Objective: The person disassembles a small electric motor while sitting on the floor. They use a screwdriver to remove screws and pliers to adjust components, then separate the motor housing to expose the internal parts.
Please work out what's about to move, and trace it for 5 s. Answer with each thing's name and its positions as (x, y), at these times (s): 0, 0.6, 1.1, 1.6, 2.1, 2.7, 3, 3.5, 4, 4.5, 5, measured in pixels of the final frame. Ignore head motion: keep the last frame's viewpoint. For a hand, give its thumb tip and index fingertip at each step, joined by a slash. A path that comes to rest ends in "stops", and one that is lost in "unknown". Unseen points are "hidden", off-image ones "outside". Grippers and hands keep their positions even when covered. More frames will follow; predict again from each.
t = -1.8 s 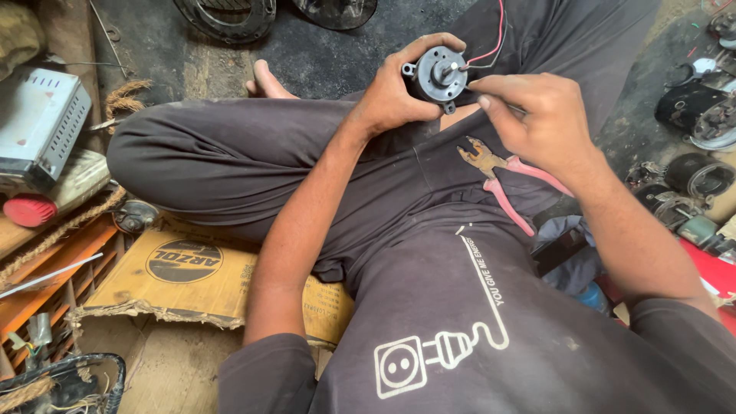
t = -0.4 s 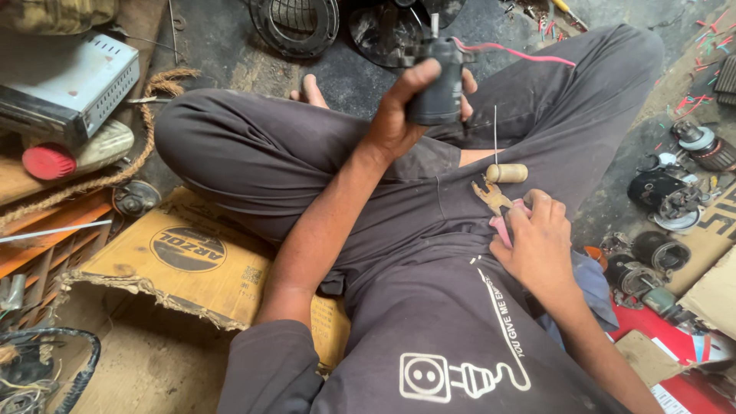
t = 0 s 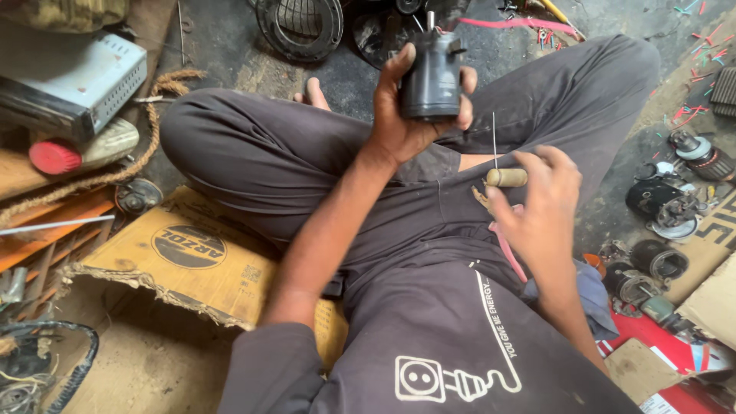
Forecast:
small black electric motor with wires: (432, 76) (477, 109) (475, 127) (482, 141) (485, 145) (483, 150) (479, 146) (477, 143) (481, 145) (484, 155) (480, 146)
wooden-handled metal pick: (505, 177) (564, 166) (619, 196) (536, 191) (543, 200) (532, 203) (495, 173) (489, 166) (547, 197) (543, 168) (531, 146)
left hand: (400, 48)/(456, 49) (493, 113)/(485, 84) (491, 141)/(463, 100) (495, 158)/(472, 112) (489, 165)/(480, 115) (486, 168)/(480, 118) (484, 168)/(474, 115) (487, 164)/(470, 113) (492, 164)/(483, 120) (488, 169)/(497, 128) (484, 165)/(490, 118)
right hand: (490, 190)/(516, 157) (550, 151)/(560, 123) (592, 156)/(601, 141) (514, 171)/(515, 159) (517, 179)/(517, 168) (509, 185)/(507, 170) (502, 193)/(501, 173) (497, 196)/(496, 169) (517, 179)/(514, 168) (503, 174)/(509, 173) (505, 159)/(509, 158)

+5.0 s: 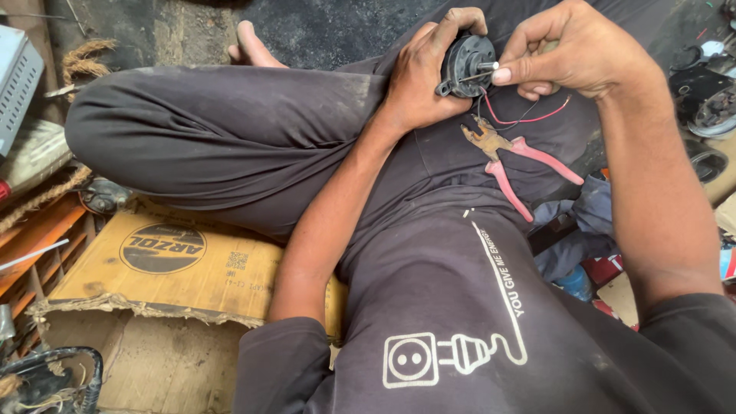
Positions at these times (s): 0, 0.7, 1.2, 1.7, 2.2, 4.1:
small black electric motor with wires: (467, 67) (470, 74) outside outside (415, 21) outside
wooden-handled metal pick: (531, 55) (534, 59) outside outside stops
left hand: (475, 89)/(476, 27) (476, 96)/(480, 33) outside outside (413, 18)/outside outside
right hand: (500, 77)/(505, 74) (507, 76)/(507, 75) outside (501, 105)/(520, 84) (497, 173)/(521, 134) unknown

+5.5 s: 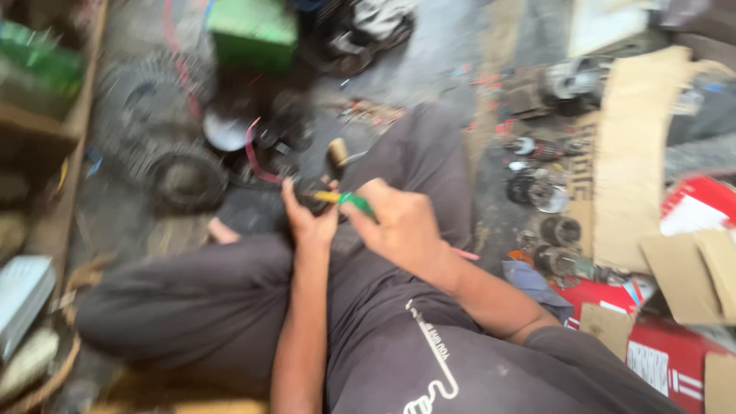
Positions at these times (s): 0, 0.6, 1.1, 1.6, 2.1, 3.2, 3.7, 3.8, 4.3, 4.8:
small black electric motor with wires: (312, 194) (289, 190) (296, 190) (295, 189) (301, 186) (302, 184) (303, 184) (301, 183) (298, 182) (294, 178)
green and yellow screwdriver: (338, 199) (366, 212) (369, 228) (373, 227) (372, 220) (361, 218) (356, 219) (352, 218) (360, 218) (357, 213)
left hand: (284, 181)/(313, 176) (276, 178)/(289, 170) (289, 180)/(294, 172) (293, 181)/(293, 170) (308, 182)/(301, 168) (306, 175)/(309, 172) (303, 175)/(309, 170) (300, 174)/(305, 169) (298, 172)/(301, 168) (289, 170)/(292, 163)
right hand: (346, 208)/(364, 203) (379, 222)/(367, 208) (390, 237)/(375, 233) (381, 236)/(367, 234) (386, 240)/(372, 218) (400, 231)/(386, 211) (386, 230)/(374, 211) (387, 229)/(377, 207) (384, 223)/(380, 211) (378, 220)/(369, 209)

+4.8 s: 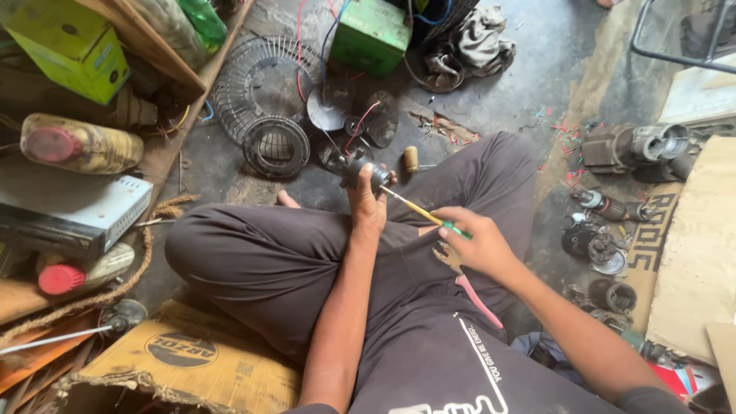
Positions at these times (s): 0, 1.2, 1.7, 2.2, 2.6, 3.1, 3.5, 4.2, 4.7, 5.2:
left hand: (367, 166)/(369, 162) (372, 163)/(372, 157) (371, 162)/(377, 158) (374, 163)/(376, 159) (373, 164)/(377, 161) (374, 166)/(378, 162) (373, 167)/(377, 162) (368, 167)/(377, 164) (346, 171)/(368, 166) (350, 171)/(367, 166)
right hand: (441, 232)/(433, 220) (447, 226)/(439, 215) (448, 226)/(444, 210) (451, 230)/(444, 216) (448, 234)/(432, 229) (450, 240)/(436, 233) (449, 240)/(438, 236) (450, 234)/(445, 215) (436, 239)/(430, 221) (436, 244)/(431, 225)

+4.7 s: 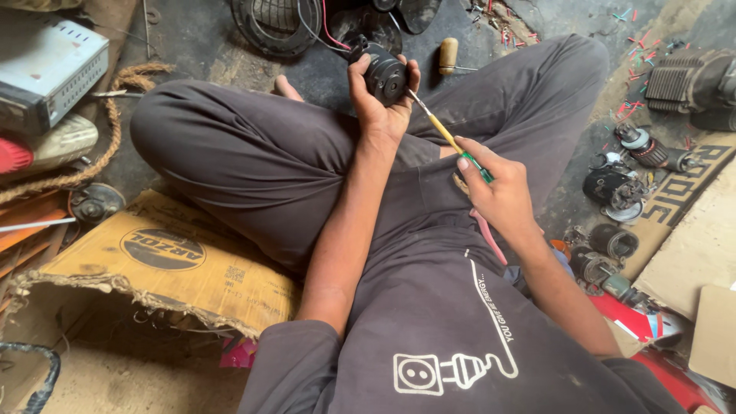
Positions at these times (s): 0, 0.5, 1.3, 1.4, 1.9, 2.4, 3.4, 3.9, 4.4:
pink-handled pliers: (475, 209) (475, 209) (475, 209) (475, 209) (475, 209) (475, 209) (482, 206) (598, 213) (625, 183)
left hand: (364, 55)/(391, 53) (369, 55)/(391, 52) (374, 57)/(397, 45) (377, 57)/(398, 46) (372, 54)/(395, 44) (378, 57)/(401, 53) (386, 52)/(393, 52) (384, 45)/(388, 44) (376, 45)/(384, 44)
right hand: (460, 160)/(459, 137) (459, 166)/(457, 142) (474, 159)/(461, 146) (472, 159)/(462, 145) (477, 152)/(463, 143) (469, 161)/(471, 144) (486, 251)/(510, 203) (561, 257)/(554, 218) (574, 208)/(582, 194)

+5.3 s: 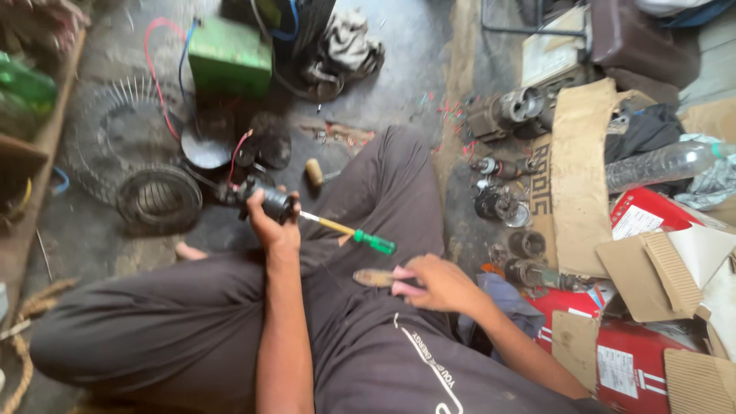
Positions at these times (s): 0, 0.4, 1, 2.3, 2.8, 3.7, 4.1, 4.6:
right hand: (411, 300)/(407, 274) (343, 244)/(348, 229) (355, 232)/(332, 235) (363, 231)/(356, 222) (355, 238)/(352, 226) (353, 242)/(346, 241) (355, 234)/(342, 243) (353, 252)/(343, 240)

